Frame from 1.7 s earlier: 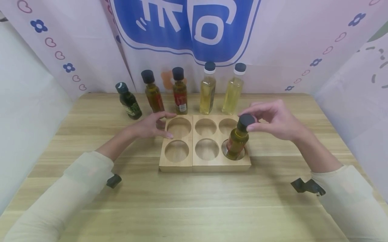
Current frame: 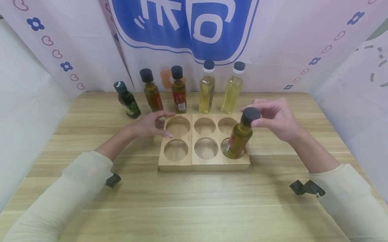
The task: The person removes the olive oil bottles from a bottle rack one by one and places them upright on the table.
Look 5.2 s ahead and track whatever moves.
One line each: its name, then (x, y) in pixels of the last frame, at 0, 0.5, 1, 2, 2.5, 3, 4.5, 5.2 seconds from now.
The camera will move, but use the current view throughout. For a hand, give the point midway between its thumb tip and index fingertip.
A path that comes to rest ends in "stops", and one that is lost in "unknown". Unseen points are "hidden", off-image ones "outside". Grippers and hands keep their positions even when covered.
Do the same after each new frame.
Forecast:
olive oil bottle with black cap and red label: (241, 134) (243, 131) (246, 126) (262, 107) (267, 102) (265, 101) (258, 95) (255, 95)
right hand: (241, 119) (247, 112) (253, 104) (271, 79) (275, 73) (272, 72) (259, 71) (257, 72)

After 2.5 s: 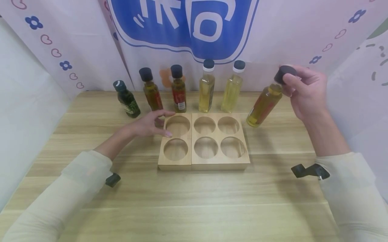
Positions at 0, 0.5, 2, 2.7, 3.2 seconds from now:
olive oil bottle with black cap and red label: (267, 101) (265, 100) (258, 95) stops
right hand: (275, 72) (272, 71) (259, 70) stops

